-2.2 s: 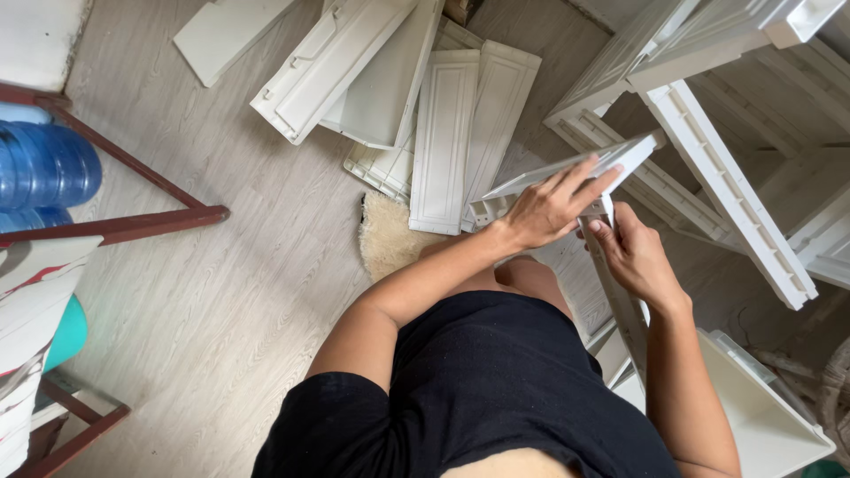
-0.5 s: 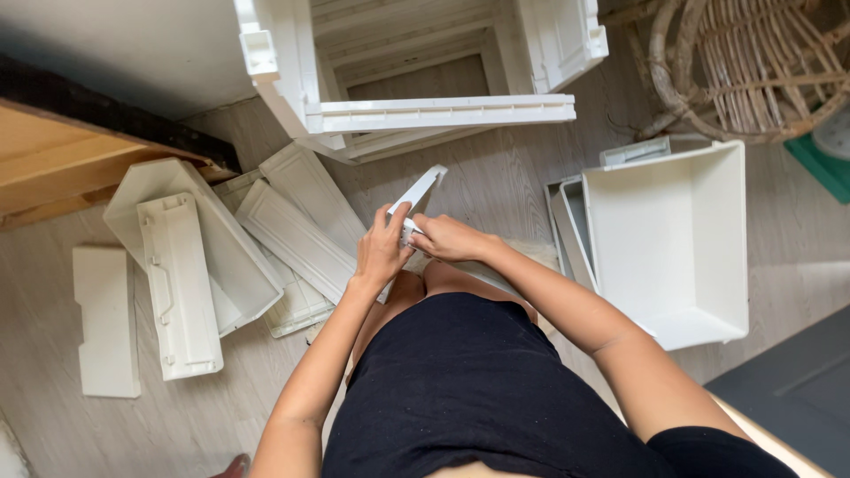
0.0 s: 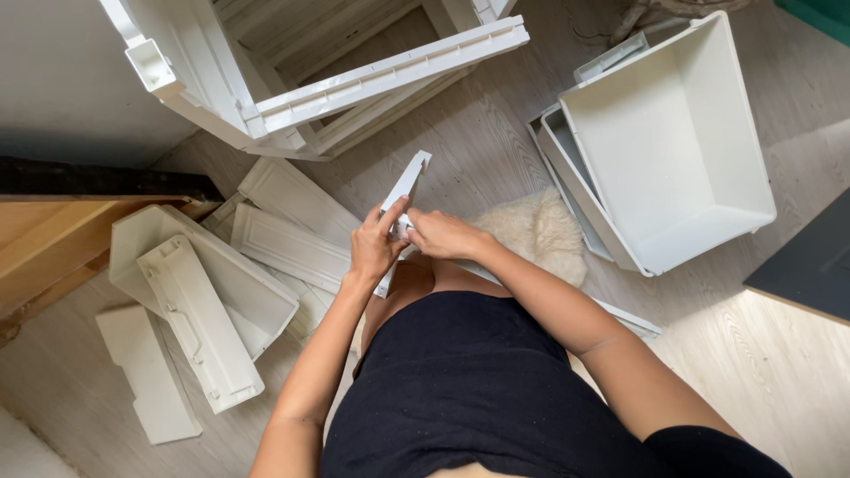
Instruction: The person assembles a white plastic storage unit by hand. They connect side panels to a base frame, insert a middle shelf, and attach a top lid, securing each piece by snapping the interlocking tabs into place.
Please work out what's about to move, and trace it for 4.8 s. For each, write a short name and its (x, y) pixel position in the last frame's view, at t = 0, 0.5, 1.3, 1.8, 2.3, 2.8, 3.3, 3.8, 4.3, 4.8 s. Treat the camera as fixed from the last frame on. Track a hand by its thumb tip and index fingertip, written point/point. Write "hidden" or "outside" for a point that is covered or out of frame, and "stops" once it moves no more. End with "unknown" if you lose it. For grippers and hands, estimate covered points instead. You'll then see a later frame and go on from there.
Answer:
white plastic side panel: (401, 206) (384, 210) (350, 211) (362, 220) (351, 254) (343, 234) stops
white plastic rail: (531, 281) (523, 266) (481, 236) (456, 202) (365, 179) (338, 159) stops
white plastic side panel: (193, 66) (193, 66) (193, 66) (193, 66) (193, 66) (148, 57) (151, 65) (130, 67) (37, 60) (159, 161)
white plastic rail: (392, 74) (392, 74) (392, 74) (389, 76) (382, 78) (400, 68) (398, 59) (401, 59) outside outside
wide white plastic rail: outside outside outside outside outside outside outside outside (219, 36) (372, 214)
left hand: (409, 237)/(405, 194) (401, 234)/(393, 193) (368, 231)/(339, 180) (369, 217)/(353, 184) (333, 242)/(291, 232) (248, 105)/(211, 92) (239, 111)/(229, 108) (236, 123)/(199, 96) (243, 136)/(143, 48) (283, 132)/(236, 92)
right hand: (407, 229)/(415, 221) (397, 225)/(400, 220) (366, 228)/(378, 220) (318, 136)/(305, 98) (277, 133)/(253, 91) (279, 134)/(255, 102) (277, 133)/(248, 98) (261, 142)/(242, 108) (213, 85)/(209, 66) (263, 118)/(271, 90)

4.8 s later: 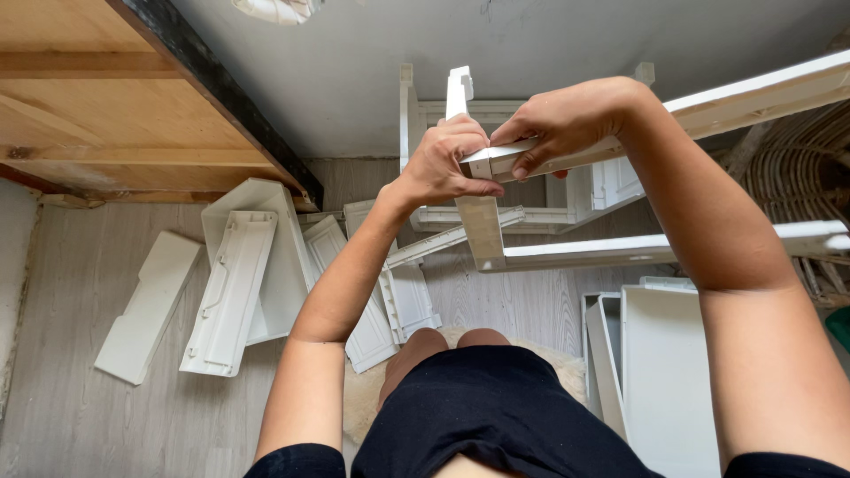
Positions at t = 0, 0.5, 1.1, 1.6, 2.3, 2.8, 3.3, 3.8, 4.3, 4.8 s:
white plastic side panel: (471, 173) (471, 194) (466, 183) (470, 183) (482, 184) (439, 130) (391, 111) (384, 122) (330, 111) (356, 120)
white plastic rail: (704, 113) (692, 104) (704, 134) (715, 162) (726, 211) (753, 231) (545, 96) (501, 134) (575, 243) (575, 234)
wide white plastic rail: (657, 248) (619, 219) (640, 131) (631, 137) (637, 151) (586, 170) (580, 79) (535, 84) (541, 75) (548, 65)
left hand: (499, 195)/(484, 160) (490, 189)/(471, 165) (499, 191)/(480, 180) (508, 193)/(493, 179) (517, 199)/(502, 188) (494, 193)/(469, 184) (409, 183)/(407, 186) (412, 184)/(408, 178) (372, 162)/(372, 144) (389, 168)/(383, 149)
right hand: (509, 181)/(512, 170) (513, 184)/(528, 172) (531, 182)/(540, 170) (538, 194)/(510, 169) (544, 195)/(526, 174) (601, 161)/(614, 118) (543, 114)/(554, 86) (502, 148)/(509, 122) (479, 213)/(468, 187) (480, 211)/(470, 179)

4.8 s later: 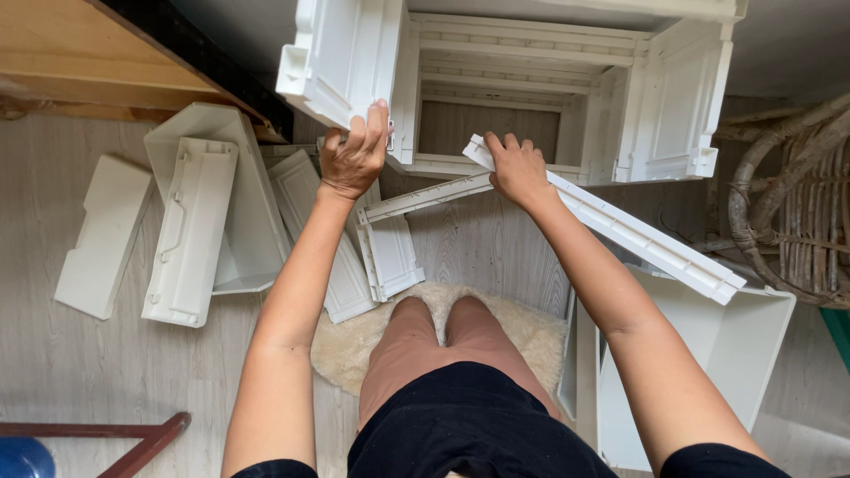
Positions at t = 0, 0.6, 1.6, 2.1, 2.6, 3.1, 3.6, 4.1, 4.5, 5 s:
white plastic rail: (604, 219) (574, 194) (547, 180) (530, 175) (530, 165) (515, 161) (506, 168) stops
left hand: (388, 125)/(381, 101) (381, 182)/(384, 166) (412, 172)/(405, 159) (411, 174)/(405, 166) (413, 198)/(399, 193) (613, 191)/(634, 155) (592, 190)/(611, 164) (598, 191)/(611, 164) stops
right hand: (496, 176)/(489, 135) (471, 168)/(465, 129) (453, 179)/(441, 143) (446, 180)/(433, 145) (501, 172)/(509, 161) (636, 180)/(643, 174) (648, 178)/(648, 176) (646, 181)/(645, 180) (644, 183)/(645, 181) (639, 184)/(640, 181)

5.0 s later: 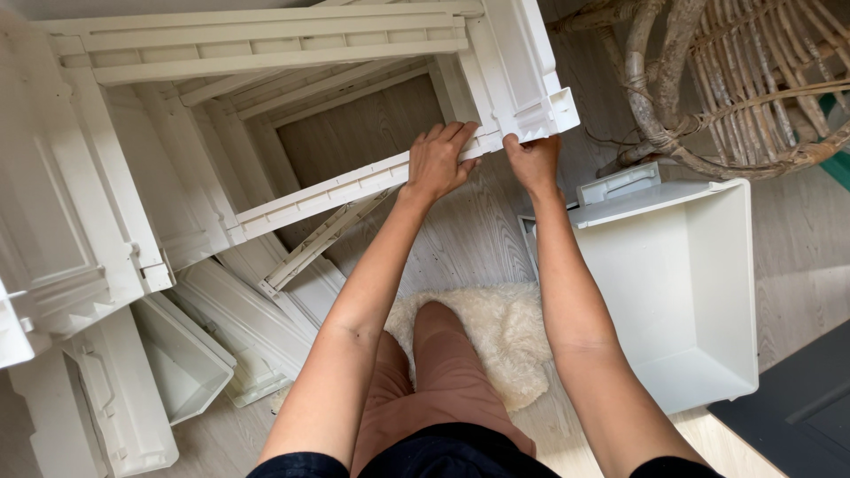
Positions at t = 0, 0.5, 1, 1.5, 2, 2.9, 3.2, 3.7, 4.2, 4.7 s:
white plastic side panel: (60, 199) (60, 199) (60, 199) (106, 202) outside outside outside outside outside outside
wide white plastic rail: (276, 42) (276, 42) (276, 42) (231, 91) outside outside hidden hidden hidden hidden
left hand: (475, 163)/(472, 127) (476, 161)/(470, 116) (428, 196)/(413, 158) (177, 302)/(55, 319) outside outside outside outside outside outside
right hand: (511, 135)/(511, 131) (501, 140)/(503, 130) (490, 175)/(508, 157) (302, 39)/outside (288, 151)/(213, 123) (274, 452)/(249, 476) (268, 458)/outside (265, 462)/outside outside outside

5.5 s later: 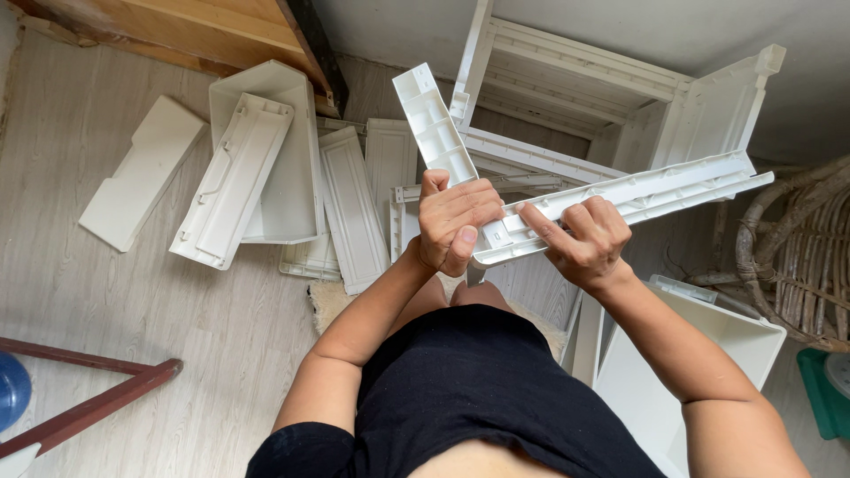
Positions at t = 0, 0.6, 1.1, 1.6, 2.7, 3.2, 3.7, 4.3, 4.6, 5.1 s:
white plastic side panel: (402, 219) (402, 219) (402, 219) (402, 219) (402, 219) (402, 219) (396, 245) (459, 149) (497, 143) (544, 147)
white plastic rail: (521, 183) (521, 183) (521, 183) (521, 183) (521, 183) (521, 183) (413, 170) (567, 152) (630, 207) (758, 319)
white plastic side panel: (442, 153) (436, 157) (425, 169) (429, 240) (302, 282) (325, 277) (330, 262) stops
wide white plastic rail: (627, 202) (616, 203) (620, 204) (617, 207) (357, 132) (347, 173) stops
left hand: (472, 224)/(499, 214) (464, 220)/(493, 211) (478, 223)/(498, 218) (453, 200)/(458, 220) (290, 258)/(280, 240) (329, 255)/(341, 236) (335, 248)/(330, 220) (344, 129)/(388, 140) (411, 78)/(447, 94) (490, 104)/(461, 24)
right hand: (541, 214)/(521, 204) (538, 216)/(519, 203) (536, 216)/(511, 203) (505, 223)/(484, 205) (372, 118)/(379, 121) (390, 149)/(414, 138) (408, 221)/(407, 197) (561, 137)/(554, 90) (584, 169)/(571, 125) (542, 245)/(551, 213)

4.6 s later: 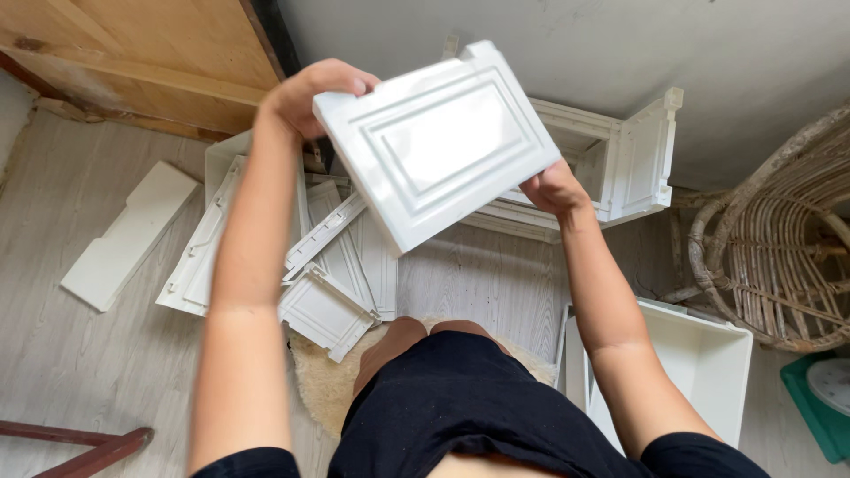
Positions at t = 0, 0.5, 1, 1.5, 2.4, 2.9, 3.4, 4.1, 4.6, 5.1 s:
white plastic side panel: (438, 143) (472, 135) (453, 69) (421, 52) (423, 63) (414, 75) (451, 85) stops
white plastic rail: (542, 163) (603, 217) (590, 204) (550, 151) (537, 157) (525, 162) (526, 155) stops
wide white plastic rail: (325, 232) (325, 232) (325, 232) (325, 232) (325, 232) (325, 232) (325, 232) (313, 210) (432, 196) (645, 156)
left hand: (362, 94)/(394, 108) (429, 114)/(403, 60) (446, 165)/(438, 137) (412, 135)/(405, 110) (415, 138)/(410, 125) (409, 164)/(382, 132) (296, 279)/(289, 277) (279, 250)/(276, 240) (312, 143)/(342, 177) (527, 67)/(497, 51)
right hand: (523, 172)/(509, 140) (490, 231)/(493, 201) (481, 187)/(455, 144) (564, 169)/(562, 132) (548, 173)/(551, 140) (551, 185)/(553, 137) (390, 251)/(382, 249) (386, 242)/(375, 229) (451, 215)/(427, 186) (598, 131)/(611, 87)

